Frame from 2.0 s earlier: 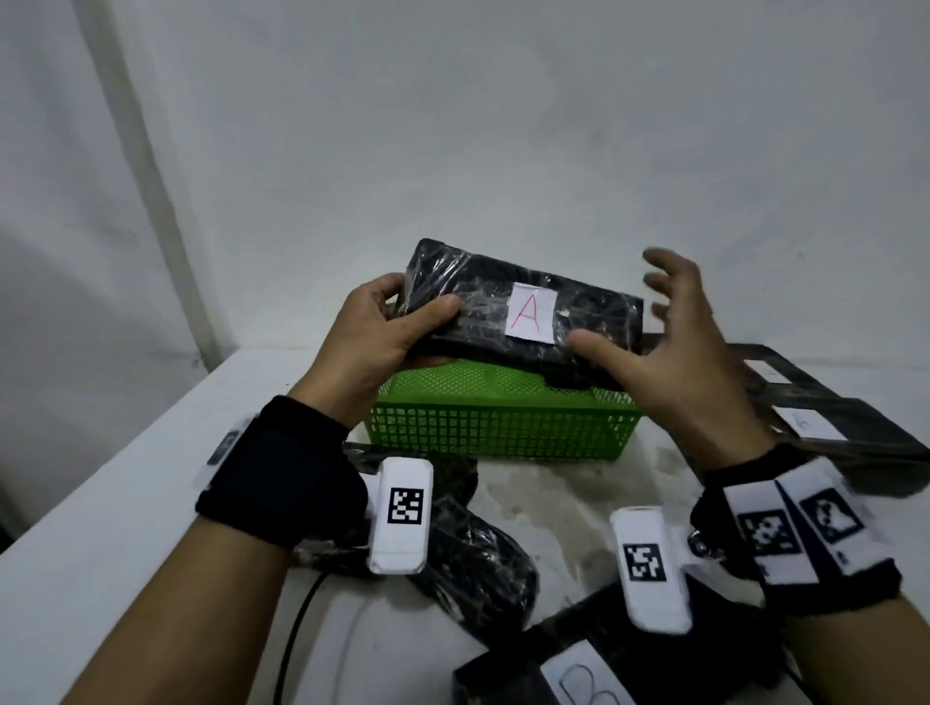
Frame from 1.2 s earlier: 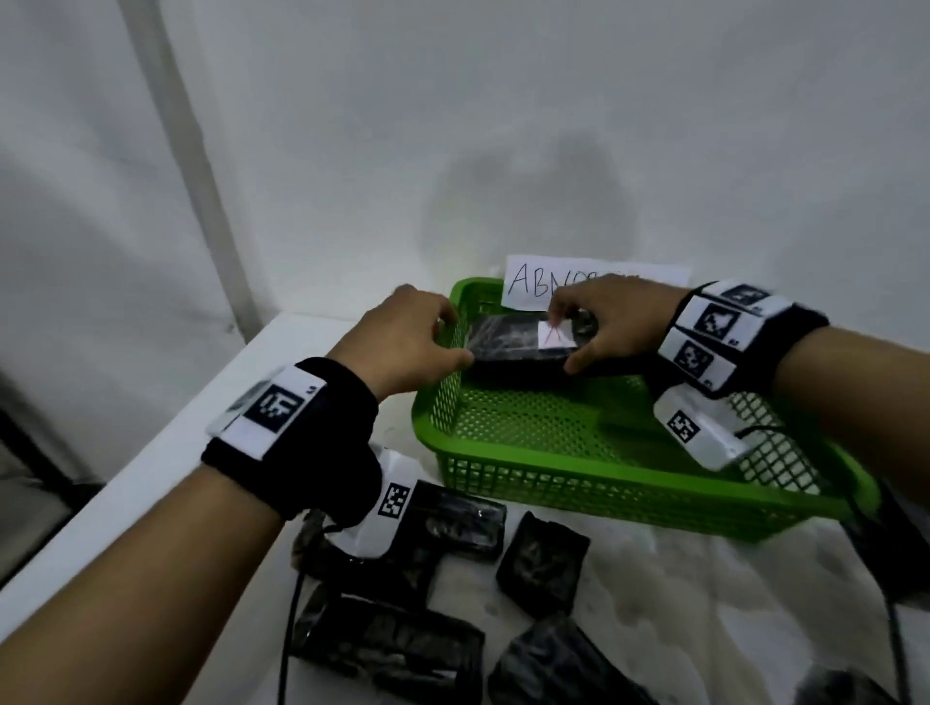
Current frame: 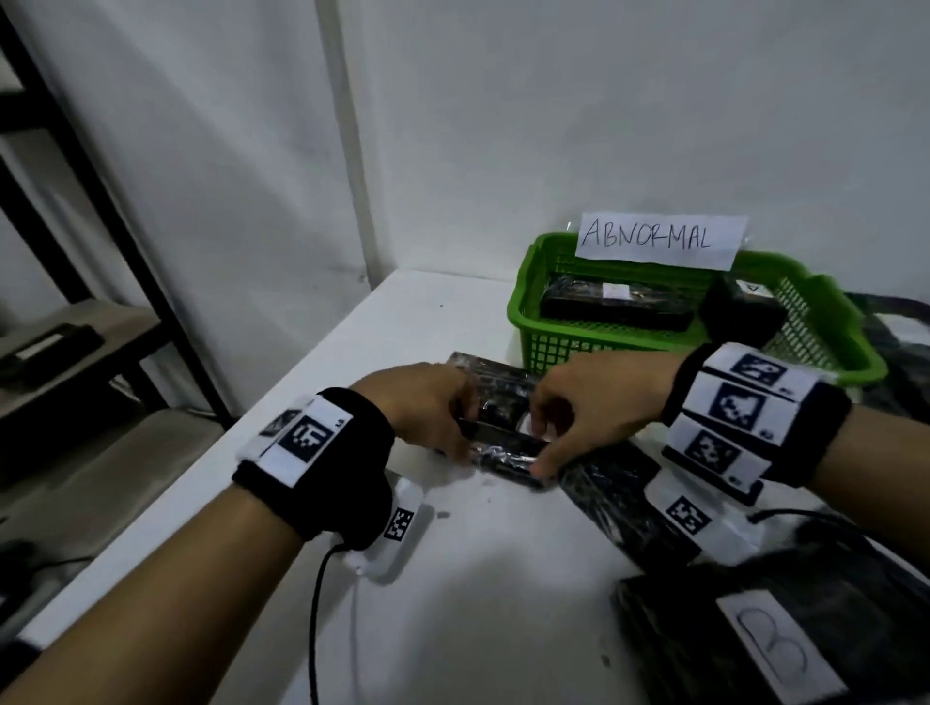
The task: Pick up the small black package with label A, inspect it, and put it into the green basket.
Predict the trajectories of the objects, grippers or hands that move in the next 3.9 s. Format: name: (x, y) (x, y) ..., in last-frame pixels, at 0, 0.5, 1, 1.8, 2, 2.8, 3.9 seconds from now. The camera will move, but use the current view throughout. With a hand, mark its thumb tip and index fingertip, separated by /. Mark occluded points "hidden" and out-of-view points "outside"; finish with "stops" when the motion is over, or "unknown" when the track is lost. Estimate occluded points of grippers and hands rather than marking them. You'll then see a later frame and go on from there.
small black package with label A: (628, 503) (598, 380) (760, 232) (794, 261) (793, 262) (811, 272) (791, 265)
left hand: (467, 460)/(467, 424) (570, 353)/(555, 372) (739, 258)/(733, 183) (814, 253)/(801, 213) (817, 254)/(798, 211) (812, 262)/(798, 236) (808, 258)/(799, 195)
right hand: (525, 476)/(538, 438) (608, 324)/(586, 316) (864, 235)/(864, 160) (846, 267)/(872, 221) (844, 266)/(883, 212) (852, 269)/(876, 218) (850, 276)/(894, 209)

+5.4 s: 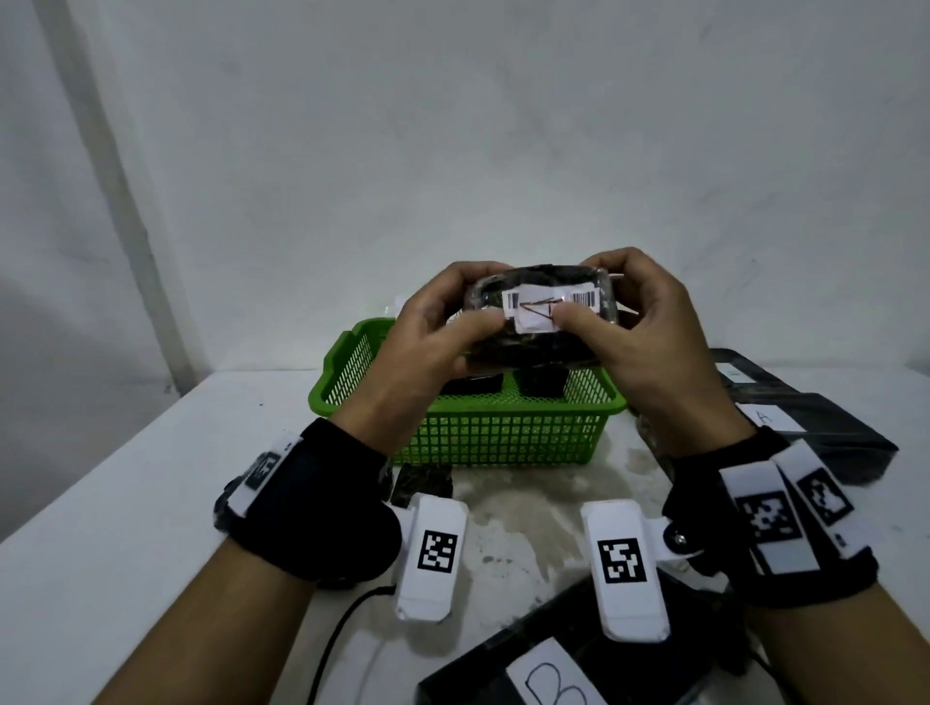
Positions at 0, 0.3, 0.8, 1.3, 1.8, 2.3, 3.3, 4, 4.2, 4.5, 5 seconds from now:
small black package with label A: (541, 314) (527, 303) (558, 315) (544, 315) (541, 330) (548, 314) (541, 333) (521, 317) (506, 310) (509, 331) (545, 370)
left hand: (496, 317)/(514, 281) (513, 311)/(514, 268) (508, 286)/(512, 285) (532, 356)/(521, 295) (520, 344)/(509, 285) (519, 350)/(524, 274) (527, 368)/(521, 286) (500, 325)/(502, 269) (472, 300)/(480, 288) (485, 320)/(500, 318) (509, 379)/(507, 391)
right hand: (550, 302)/(575, 276) (542, 306)/(547, 252) (557, 338)/(568, 282) (561, 317)/(564, 259) (548, 324)/(558, 262) (558, 295)/(552, 305) (544, 344)/(544, 286) (555, 282)/(548, 268) (511, 388)/(533, 245) (510, 394)/(519, 284) (564, 389)/(536, 358)

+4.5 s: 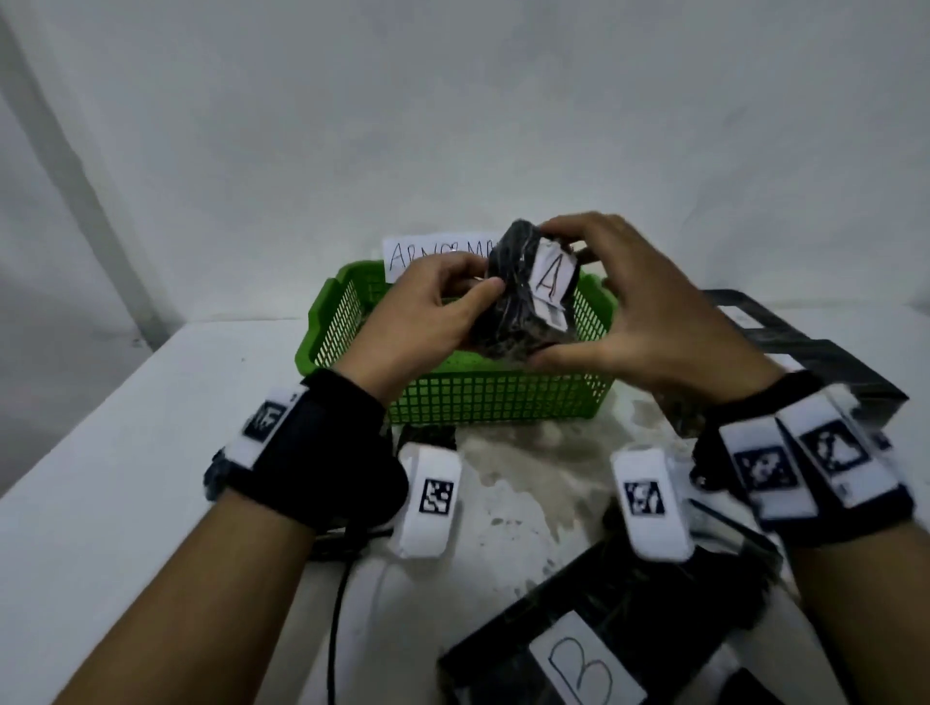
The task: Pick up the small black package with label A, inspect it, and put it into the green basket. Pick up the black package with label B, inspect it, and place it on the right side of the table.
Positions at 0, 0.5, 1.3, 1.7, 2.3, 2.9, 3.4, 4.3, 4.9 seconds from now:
small black package with label A: (526, 291) (551, 322) (569, 342) stops
large black package with label B: (596, 647) (596, 647) (596, 647) (596, 647) (560, 664) (518, 287) (531, 244) (566, 245) (550, 248)
left hand: (495, 274)/(510, 271) (516, 335)/(513, 347) (511, 333)/(513, 341) (516, 313)/(519, 322) (556, 425)/(551, 438) (432, 261)/(430, 240) (482, 234)/(449, 195) (484, 217)/(470, 209) (482, 258)/(437, 176)
right hand: (525, 361)/(535, 230) (573, 342)/(540, 306) (581, 346)/(568, 326) (558, 298)/(561, 287) outside/(551, 574) (583, 278)/(628, 178) (574, 262)/(610, 193) (636, 212)/(671, 197) (603, 256)/(615, 223)

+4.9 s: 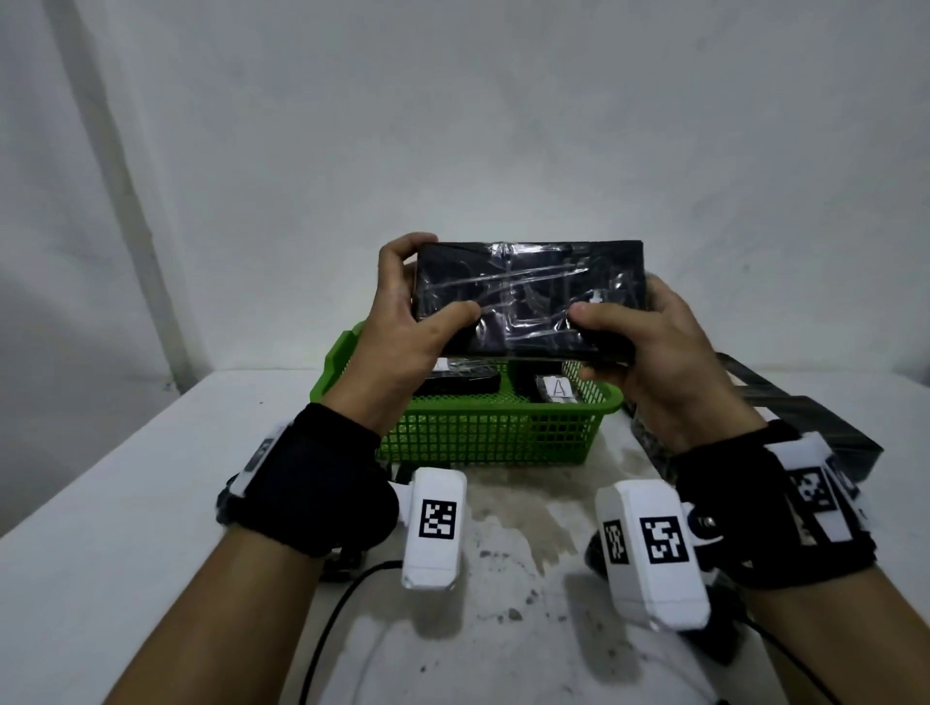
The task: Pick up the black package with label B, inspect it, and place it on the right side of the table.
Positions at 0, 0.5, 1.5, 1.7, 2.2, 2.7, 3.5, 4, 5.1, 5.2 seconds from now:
large black package with label B: (529, 299) (524, 309) (547, 306) (556, 301) (520, 296) (525, 313) (558, 310) (548, 304) (500, 343) (494, 336)
left hand: (471, 304)/(436, 241) (449, 282)/(456, 282) (490, 310)/(448, 238) (455, 293)/(473, 239) (524, 293)/(490, 238) (483, 254)/(518, 283) (531, 369)/(521, 294) (500, 364)/(510, 277) (428, 239)/(457, 248) (442, 246)/(461, 242)
right hand: (570, 304)/(584, 281) (578, 285)/(574, 280) (586, 304)/(618, 242) (599, 298)/(631, 227) (518, 346)/(542, 235) (533, 347)/(542, 266) (521, 343)/(576, 259) (556, 297)/(565, 253) (503, 395)/(529, 296) (509, 407)/(522, 287)

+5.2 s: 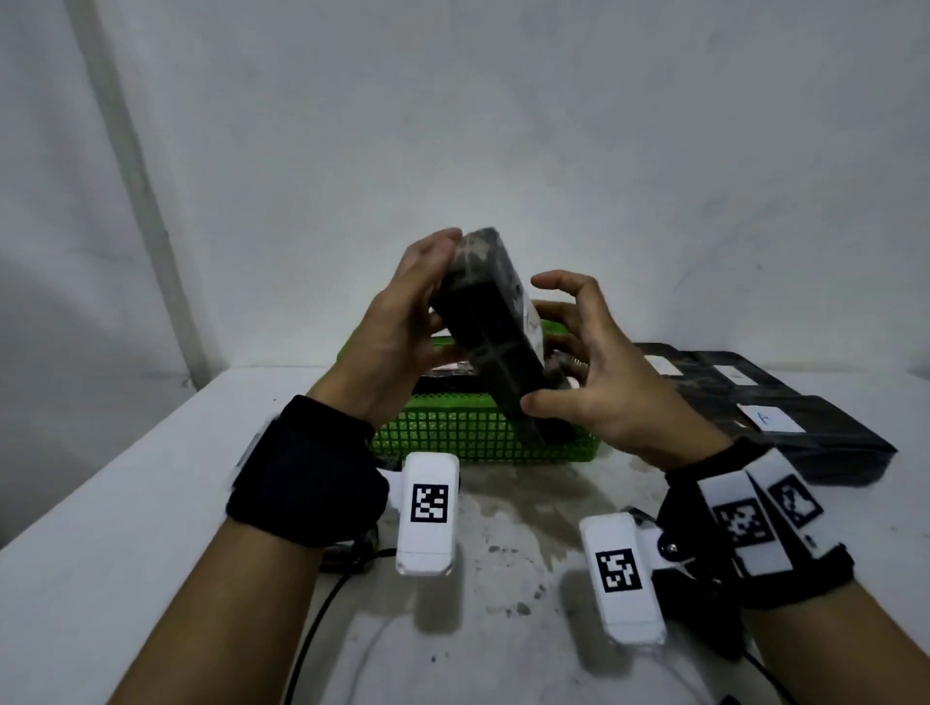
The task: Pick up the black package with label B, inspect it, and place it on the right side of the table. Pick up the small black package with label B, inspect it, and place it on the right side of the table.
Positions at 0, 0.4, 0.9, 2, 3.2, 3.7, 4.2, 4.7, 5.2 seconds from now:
large black package with label B: (503, 334) (524, 322) (785, 432) (868, 516) stops
small black package with label B: (686, 596) (686, 596) (686, 596) (635, 487) (522, 320) (521, 324) (530, 317) (522, 327) (532, 327)
left hand: (452, 246)/(471, 242) (503, 319)/(496, 264) (691, 414)/(661, 358) (610, 457)/(588, 453) (497, 326)/(484, 293) (500, 302)/(492, 301) (487, 289)/(491, 266) (497, 323)/(490, 285) (503, 314)/(507, 302)
right hand: (517, 405)/(530, 286) (528, 395)/(540, 275) (763, 490)/(731, 408) (634, 530)/(605, 445) (538, 334)/(547, 293) (547, 302)/(544, 305) (542, 335)/(560, 268) (539, 320)/(544, 306) (545, 318)/(552, 303)

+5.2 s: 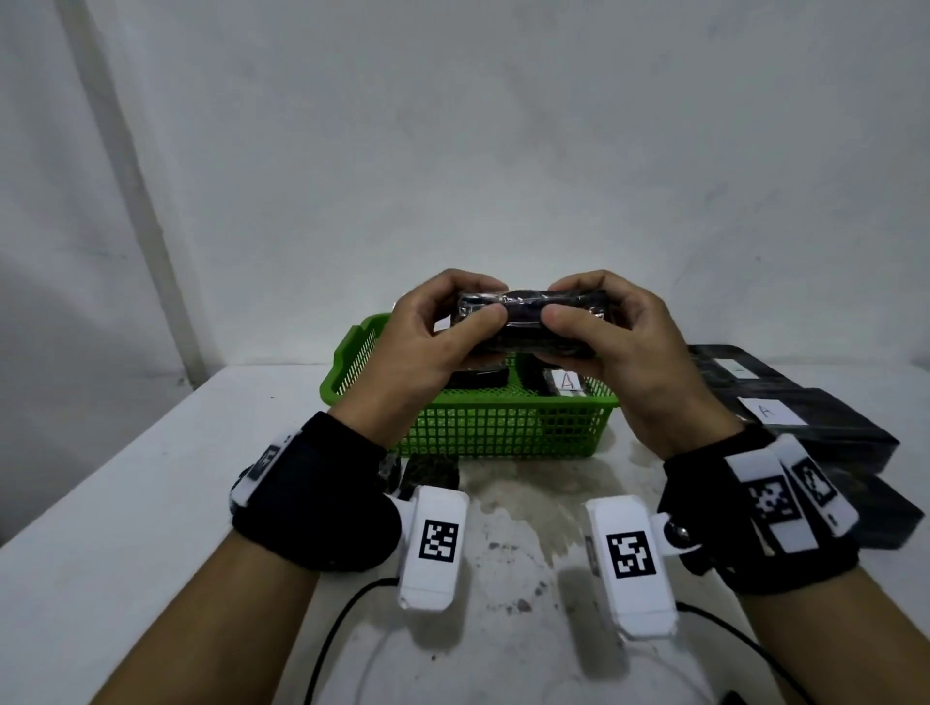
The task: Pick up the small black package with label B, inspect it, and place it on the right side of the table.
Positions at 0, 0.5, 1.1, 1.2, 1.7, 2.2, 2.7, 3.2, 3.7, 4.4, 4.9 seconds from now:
small black package with label B: (532, 321) (530, 339) (527, 329) (526, 330) (536, 347) (529, 328) (541, 302) (525, 309) (508, 350) (548, 335) (571, 307)
left hand: (502, 308)/(506, 296) (493, 325)/(501, 306) (498, 309)/(499, 290) (489, 299)/(497, 297) (517, 335)/(512, 323) (514, 297)/(518, 316) (521, 346)/(525, 254) (502, 294)/(495, 259) (487, 294)/(504, 345) (527, 338)/(518, 342) (566, 380)/(545, 330)
right hand: (544, 312)/(551, 297) (540, 305)/(548, 277) (539, 322)/(547, 285) (540, 320)/(541, 291) (556, 321)/(567, 324) (528, 337)/(547, 283) (552, 271)/(542, 292) (529, 340)/(527, 301) (514, 366)/(494, 302) (583, 276)/(533, 323) (580, 282)/(550, 316)

